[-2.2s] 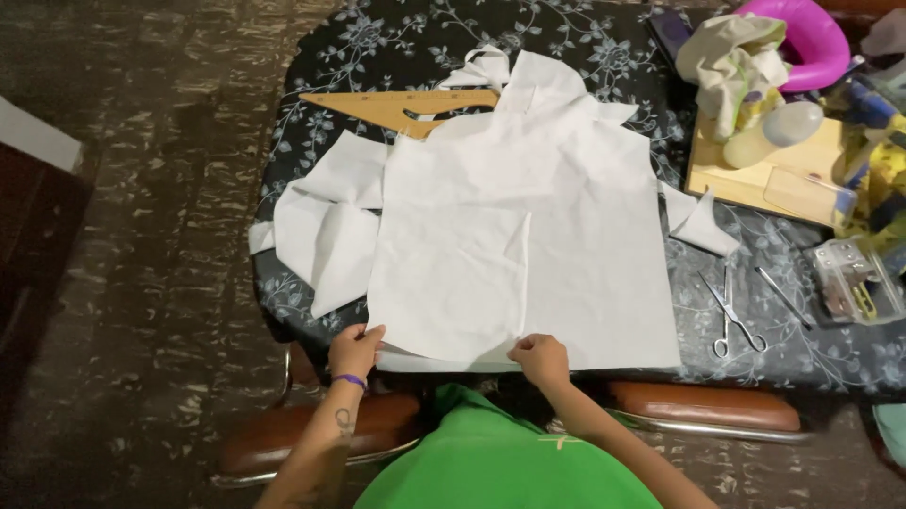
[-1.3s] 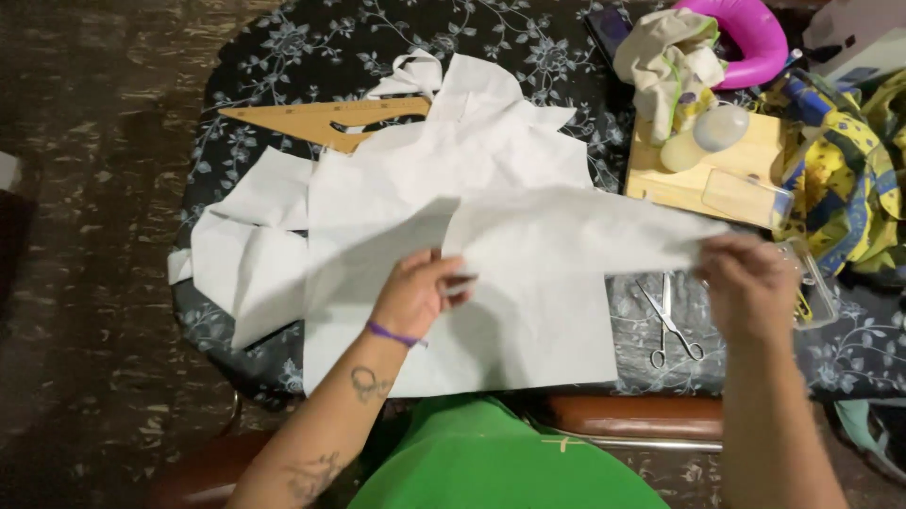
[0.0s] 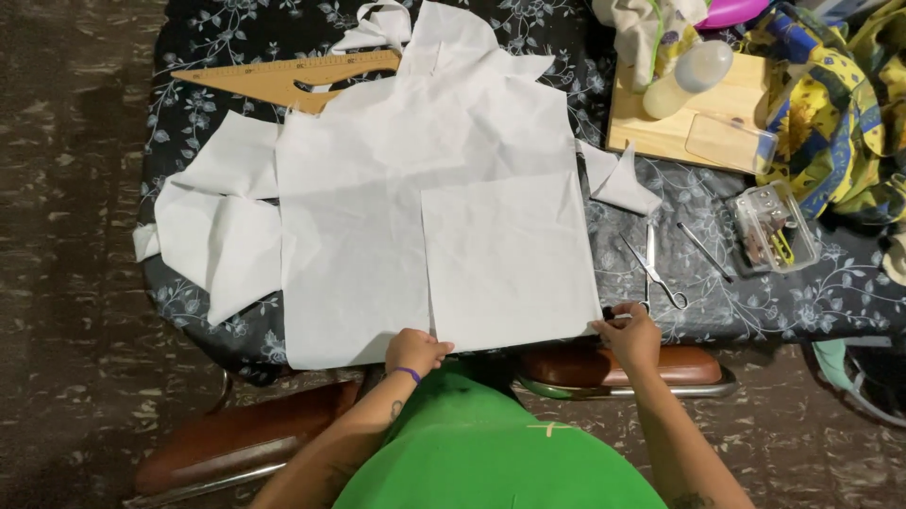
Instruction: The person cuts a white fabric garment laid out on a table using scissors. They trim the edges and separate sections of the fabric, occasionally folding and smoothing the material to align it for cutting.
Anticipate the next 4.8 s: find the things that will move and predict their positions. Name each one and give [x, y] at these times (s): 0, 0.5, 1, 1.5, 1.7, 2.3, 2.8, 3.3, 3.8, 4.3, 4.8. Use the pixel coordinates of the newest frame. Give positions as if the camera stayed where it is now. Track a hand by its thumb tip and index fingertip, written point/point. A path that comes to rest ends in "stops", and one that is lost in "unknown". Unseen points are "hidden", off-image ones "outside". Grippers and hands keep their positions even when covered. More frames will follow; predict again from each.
small square white fabric piece: [510, 263] [422, 294] stops
large white fabric panel: [428, 212] [428, 212] [428, 212] [428, 212] [423, 200] [466, 208] [454, 204] [460, 211] [462, 207] [466, 204] [450, 214]
irregular white fabric scrap: [219, 215] [219, 215] [219, 215] [219, 215] [219, 215] [249, 175] [262, 154] [274, 148] outside stops
left hand: [448, 347]/[434, 346] [399, 341]/[396, 365] [358, 323]/[301, 312] [370, 296]/[309, 283] [368, 290]/[306, 265] [350, 223]/[356, 163] [321, 257]/[306, 225] [236, 148]/[232, 141] [332, 128]/[313, 93] [359, 243]/[341, 209] [335, 265]/[324, 222]
right hand: [595, 324]/[617, 314] [601, 276]/[620, 276] [637, 196]/[635, 194] [518, 95]/[549, 56] [524, 99]/[521, 91] [647, 253]/[660, 255] [550, 132]/[539, 97] [552, 80]/[543, 83] [528, 99]/[536, 63] [557, 69]/[567, 62] [457, 149]/[454, 125]

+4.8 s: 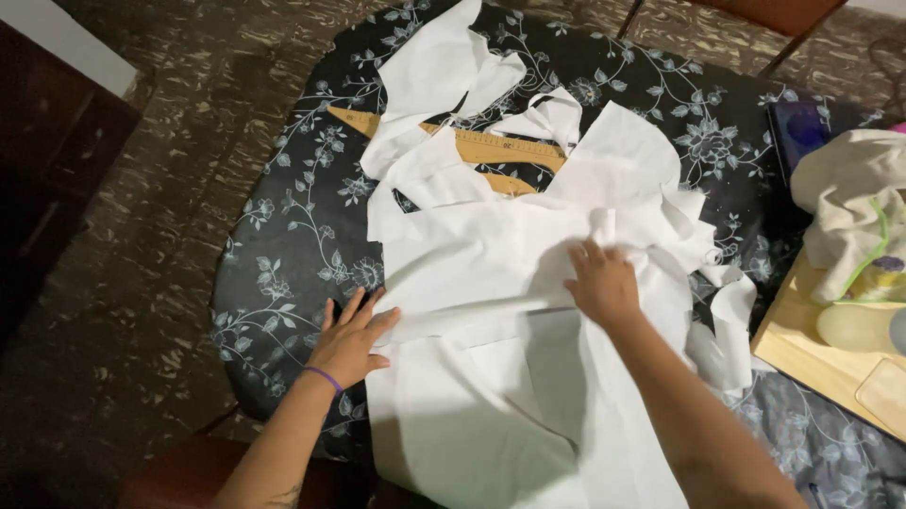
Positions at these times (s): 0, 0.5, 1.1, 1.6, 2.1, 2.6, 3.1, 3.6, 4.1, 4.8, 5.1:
small square white fabric piece: [460, 424] [460, 424] [460, 424] [460, 424] [460, 424] [460, 424] [456, 387] stops
large white fabric panel: [531, 339] [524, 339] [527, 325] [545, 321] stops
left hand: [393, 362]/[400, 309] [418, 332]/[423, 298] [476, 326]/[461, 262] [468, 240]/[461, 205] [412, 369]/[391, 320] [385, 430]/[376, 375] [385, 354]/[372, 336] [380, 354]/[376, 349] [380, 355]/[372, 349] [374, 399]/[360, 383] [362, 429]/[351, 409]
right hand: [569, 283]/[575, 254] [550, 244]/[548, 225] [591, 194]/[621, 169] [647, 194]/[652, 191] [635, 424]/[671, 389] [610, 470]/[658, 445] [525, 364]/[545, 361] [545, 356]/[557, 357] [545, 352]/[559, 354] [532, 474]/[554, 460] [529, 500]/[550, 492]

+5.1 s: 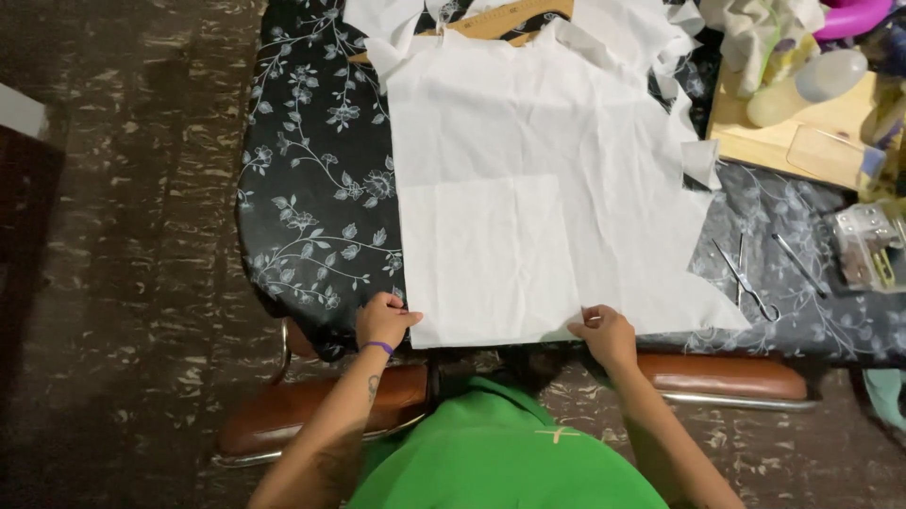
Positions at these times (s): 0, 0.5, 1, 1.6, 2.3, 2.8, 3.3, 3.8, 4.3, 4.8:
metal scissors: [743, 281] [743, 281] [743, 281] [738, 280] [818, 239] [659, 304] [621, 331] [621, 380] [606, 390] [585, 371]
left hand: [418, 317]/[401, 308] [416, 323]/[399, 312] [417, 323]/[400, 312] [550, 358]/[557, 320] [621, 324]/[613, 302] [667, 329]/[662, 324] [622, 316]/[634, 332] [576, 348]/[575, 353] [566, 349]/[569, 331] [571, 342]/[572, 328]
right hand: [571, 329]/[585, 320] [571, 333]/[587, 326] [576, 333]/[597, 326] [753, 303]/[760, 296] [821, 257]/[822, 267] [680, 325]/[674, 314] [647, 389]/[629, 356] [619, 421]/[608, 392] [612, 429]/[598, 406] [589, 400]/[577, 380]

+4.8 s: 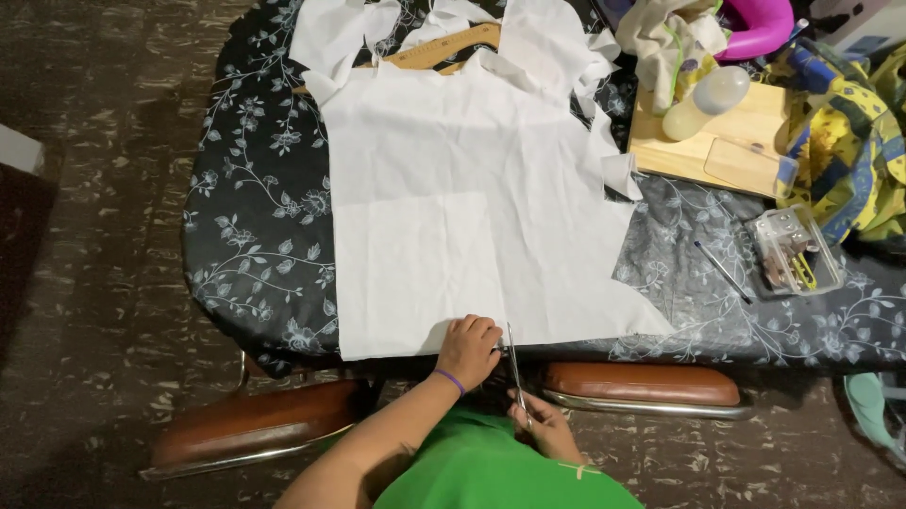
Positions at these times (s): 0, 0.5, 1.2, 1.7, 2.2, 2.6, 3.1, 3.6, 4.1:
metal scissors: [517, 382] [513, 370] [514, 372] [512, 367] [511, 351] [510, 349] [512, 351] [508, 329] [505, 328]
right hand: [515, 410]/[509, 390] [511, 402]/[506, 383] [510, 401]/[505, 386] [510, 400]/[505, 385] [511, 375]/[503, 368] [508, 371]/[503, 363] [509, 373]/[505, 370] [510, 347]/[513, 363] [503, 346]/[496, 345]

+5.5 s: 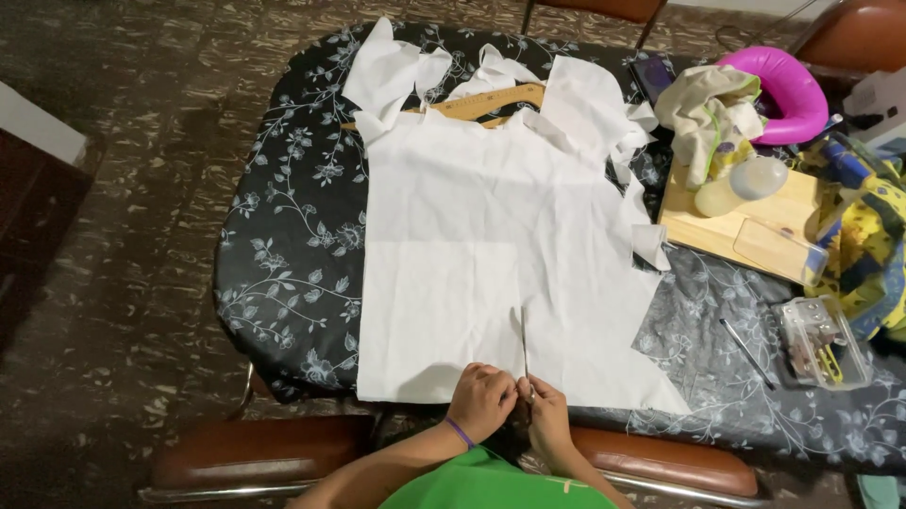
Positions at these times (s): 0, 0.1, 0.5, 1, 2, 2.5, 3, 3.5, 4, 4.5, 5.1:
metal scissors: [525, 365] [525, 364] [524, 365] [526, 357] [525, 337] [528, 330] [524, 314] [523, 316] [524, 299] [523, 301] [522, 287]
right hand: [520, 377]/[516, 393] [519, 377]/[515, 392] [518, 379]/[515, 389] [527, 370]/[530, 395] [517, 346]/[510, 348] [525, 340]/[520, 354] [518, 323]/[509, 327] [516, 325]/[512, 326] [519, 309]/[511, 319] [515, 309]/[509, 309] [516, 293]/[510, 302]

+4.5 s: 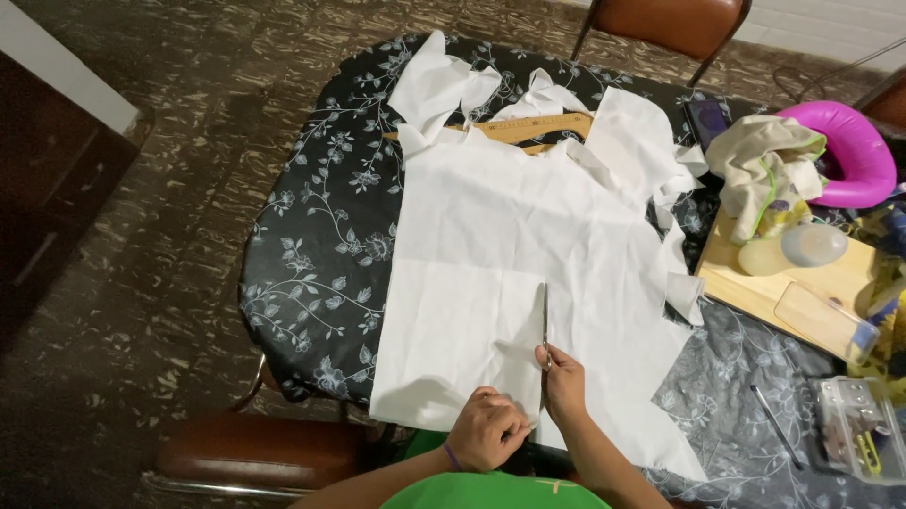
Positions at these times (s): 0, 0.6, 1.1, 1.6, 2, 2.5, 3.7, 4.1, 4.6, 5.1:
small square white fabric piece: [462, 344] [462, 344] [462, 344] [462, 344] [461, 349] [413, 314] [317, 266] stops
large white fabric panel: [532, 290] [532, 290] [532, 290] [532, 290] [532, 290] [532, 290] [535, 288] [534, 289] [533, 326] [533, 294]
metal scissors: [546, 339] [546, 325] [546, 328] [632, 405] [677, 419] [697, 421] [725, 430] stops
left hand: [528, 423]/[507, 434] [530, 424]/[506, 436] [527, 422]/[506, 434] [525, 422]/[516, 420] [524, 425]/[508, 417] [345, 305]/[329, 307] [375, 380]/[352, 378] [387, 396]/[369, 404] [377, 458]/[367, 456] [378, 285]/[368, 283]
right hand: [536, 346]/[529, 344] [540, 329]/[531, 337] [537, 336]/[531, 337] [613, 435]/[638, 412] [656, 448]/[691, 440] [684, 448]/[709, 433] [638, 439]/[638, 423] [523, 448]/[508, 428] [559, 476]/[535, 463] [543, 286]/[544, 276]

